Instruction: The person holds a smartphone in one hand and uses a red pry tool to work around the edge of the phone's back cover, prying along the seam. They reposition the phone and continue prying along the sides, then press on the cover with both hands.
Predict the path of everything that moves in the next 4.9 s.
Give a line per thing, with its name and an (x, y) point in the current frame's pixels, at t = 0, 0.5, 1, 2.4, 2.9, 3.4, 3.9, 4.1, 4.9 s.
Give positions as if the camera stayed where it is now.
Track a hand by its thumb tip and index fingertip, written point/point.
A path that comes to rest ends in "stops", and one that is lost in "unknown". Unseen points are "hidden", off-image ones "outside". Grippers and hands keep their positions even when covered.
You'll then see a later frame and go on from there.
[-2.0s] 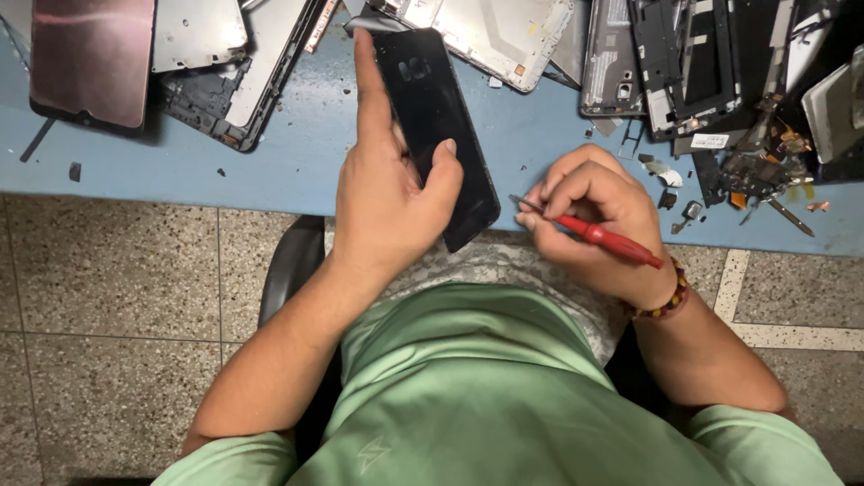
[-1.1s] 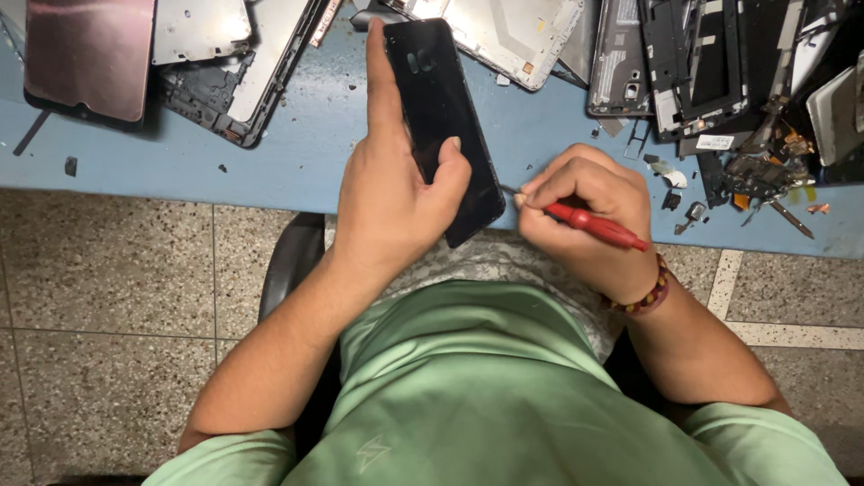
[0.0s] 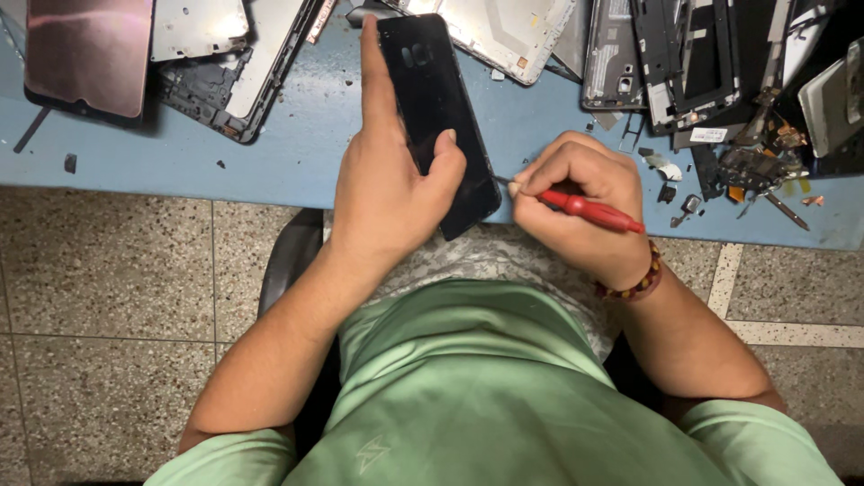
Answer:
black phone back cover: (436, 120) (444, 122) (450, 134) (455, 124) (455, 122) (447, 121) stops
red-handled pry tool: (572, 204) (570, 195) (544, 221) (565, 217) (559, 208) (548, 206) (553, 220) (573, 205) (559, 225)
left hand: (445, 144)/(354, 26) (453, 145)/(366, 17) (460, 154)/(375, 33) (458, 149)/(381, 25) (460, 142)/(384, 16) (451, 141)/(375, 20) (447, 138)/(373, 18) (450, 134)/(371, 9) (455, 136)/(375, 11)
right hand: (516, 193)/(533, 194) (513, 179)/(528, 177) (513, 202)/(502, 179) (539, 210)/(511, 192) (536, 205)/(507, 182) (502, 192)/(496, 170) (517, 209)/(498, 189) (515, 193)/(511, 181) (520, 213)/(505, 195)

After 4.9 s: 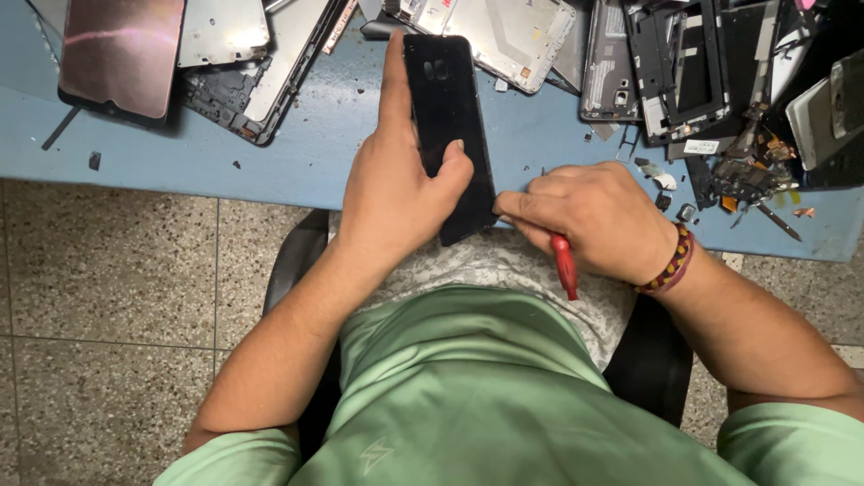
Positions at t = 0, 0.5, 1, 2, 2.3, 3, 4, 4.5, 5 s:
black phone back cover: (448, 135) (448, 132) (447, 131) (447, 134) (447, 136) (445, 133) (440, 130) (439, 131) (334, 142)
red-handled pry tool: (559, 240) (559, 237) (566, 233) (542, 250) (553, 251) (552, 247) (542, 262) (538, 258) (545, 225)
left hand: (457, 152)/(382, 30) (458, 147)/(380, 29) (451, 154)/(376, 45) (456, 151)/(379, 34) (455, 155)/(379, 41) (451, 151)/(379, 38) (444, 149)/(369, 39) (446, 149)/(366, 38) (350, 161)/(242, 85)
right hand: (520, 228)/(506, 209) (510, 224)/(505, 202) (513, 227)/(512, 213) (513, 228)/(505, 207) (513, 238)/(506, 212) (504, 234)/(508, 222) (500, 238)/(505, 223) (495, 239)/(503, 224) (500, 219)/(510, 203)

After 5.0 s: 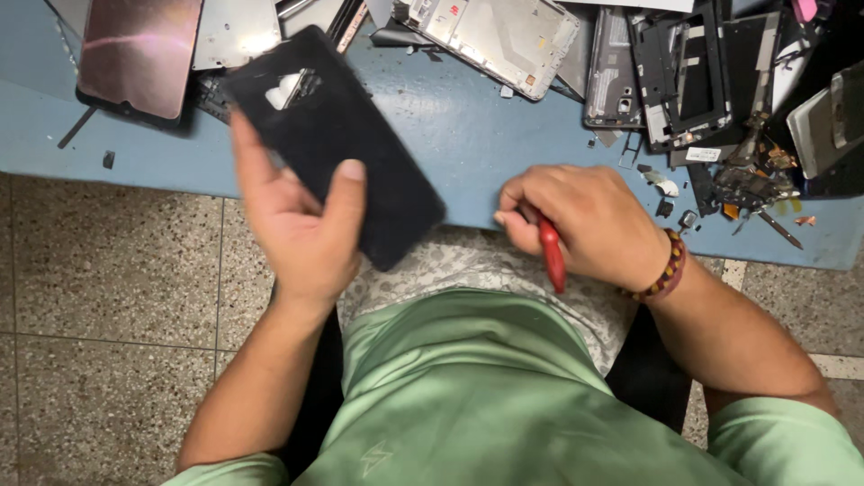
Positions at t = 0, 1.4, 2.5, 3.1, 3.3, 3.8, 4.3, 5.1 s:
black phone back cover: (337, 146) (393, 202) (507, 202) stops
red-handled pry tool: (547, 231) (456, 102) (648, 107) (615, 144) (581, 188) (571, 214) (570, 220) (543, 280)
left hand: (353, 165)/(248, 89) (395, 215)/(318, 157) (478, 246)/(413, 148) (487, 221)/(470, 158) (499, 218)/(500, 168) (492, 223)/(503, 199) (501, 236)/(509, 215) (374, 139)/(377, 117)
right hand: (501, 225)/(512, 209) (441, 107)/(448, 98) (585, 118)/(575, 107) (549, 157)/(547, 153) (526, 207)/(520, 193) (513, 215)/(517, 197) (516, 230)/(537, 205) (492, 306)/(500, 238)

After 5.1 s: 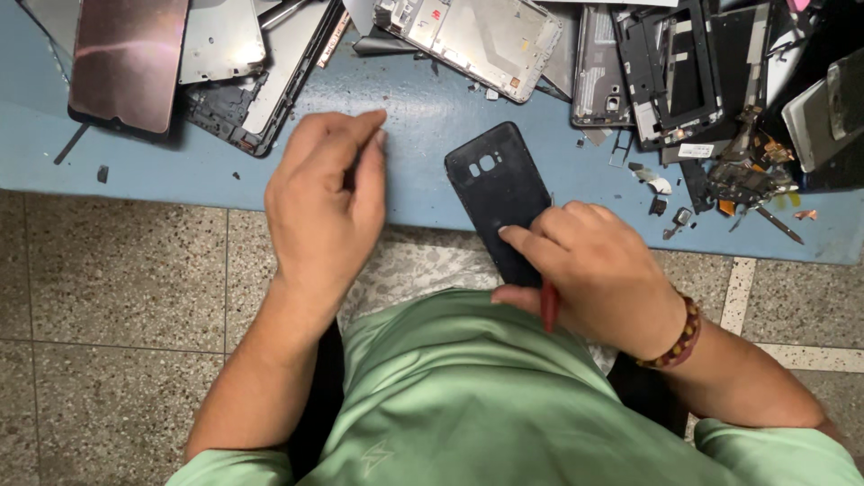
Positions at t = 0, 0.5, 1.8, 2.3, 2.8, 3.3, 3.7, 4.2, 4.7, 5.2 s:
black phone back cover: (508, 203) (513, 174) (524, 188) (518, 188) (518, 186) (494, 177) (458, 184) (465, 192) stops
red-handled pry tool: (551, 277) (591, 223) (623, 211) (634, 235) (592, 222) (561, 247) (551, 240) (541, 169) (546, 160) (545, 161)
left hand: (377, 140)/(379, 118) (377, 117)/(368, 114) (494, 239)/(495, 184) (487, 214)/(484, 186) (467, 212)/(482, 184) (465, 185)/(362, 102) (455, 179)/(406, 89) (463, 187)/(428, 84) (467, 178)/(438, 76) (468, 175)/(442, 68)
right hand: (499, 304)/(506, 236) (547, 239)/(544, 202) (585, 201)/(600, 193) (606, 222)/(599, 200) (528, 255)/(556, 191) (501, 246)/(530, 207) (495, 240)/(505, 208) (504, 161)/(500, 141) (520, 156)/(501, 130) (523, 161)/(502, 141)

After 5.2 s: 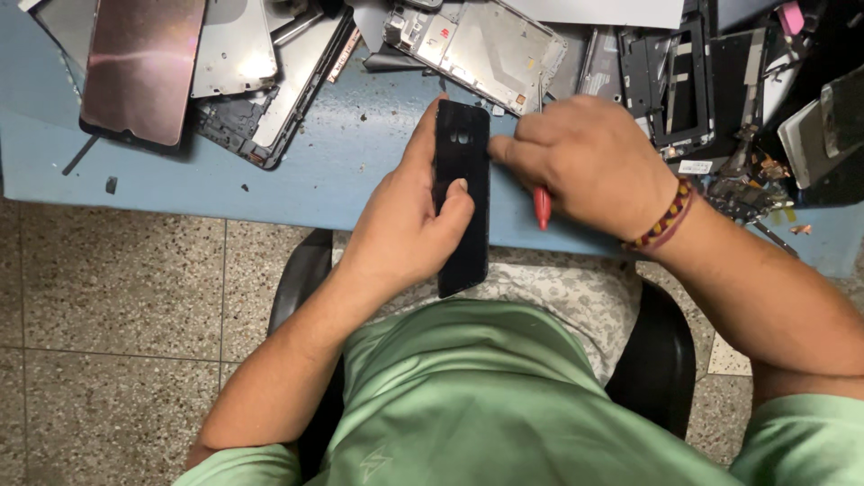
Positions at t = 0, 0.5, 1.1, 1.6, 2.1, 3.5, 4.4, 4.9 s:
red-handled pry tool: (541, 170) (541, 175) (534, 160) (535, 172) (537, 178) (542, 181) (543, 200) (534, 196)
left hand: (465, 183)/(440, 78) (456, 190)/(431, 91) (451, 191)/(424, 101) (459, 182)/(430, 89) (455, 180)/(427, 93) (457, 181)/(430, 92) (466, 172)/(440, 86) (463, 173)/(440, 89)
right hand: (520, 169)/(498, 150) (521, 183)/(495, 160) (518, 165)/(493, 145) (519, 178)/(490, 157) (515, 181)/(496, 165) (520, 186)/(498, 168) (514, 201)/(500, 178) (503, 187)/(500, 168)

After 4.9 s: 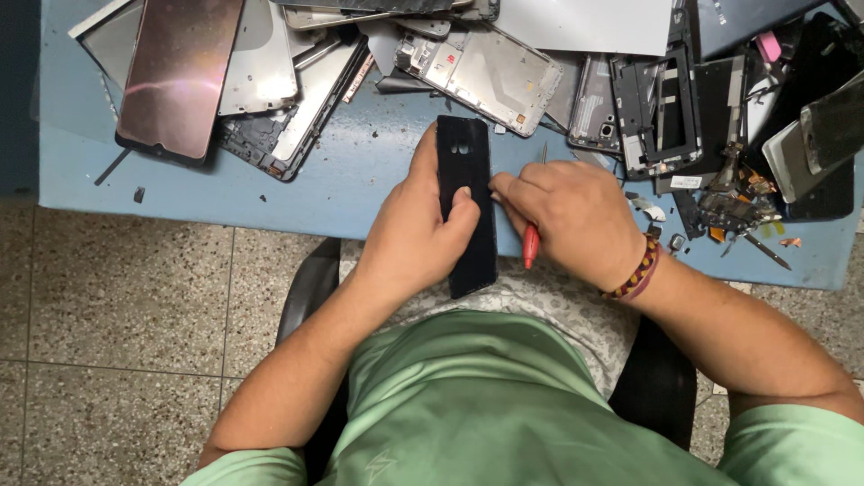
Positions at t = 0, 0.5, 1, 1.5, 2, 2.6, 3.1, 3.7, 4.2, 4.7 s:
red-handled pry tool: (535, 216) (530, 218) (531, 237) (530, 232) (531, 247) (529, 249) (533, 263) (524, 264) (522, 273) (523, 281)
right hand: (505, 207)/(501, 188) (501, 208)/(497, 189) (508, 232)/(499, 208) (501, 219)/(496, 196) (506, 239)/(497, 215) (506, 238)/(495, 205) (508, 251)/(494, 222) (501, 256)/(490, 212) (498, 262)/(491, 222) (499, 270)/(489, 224)

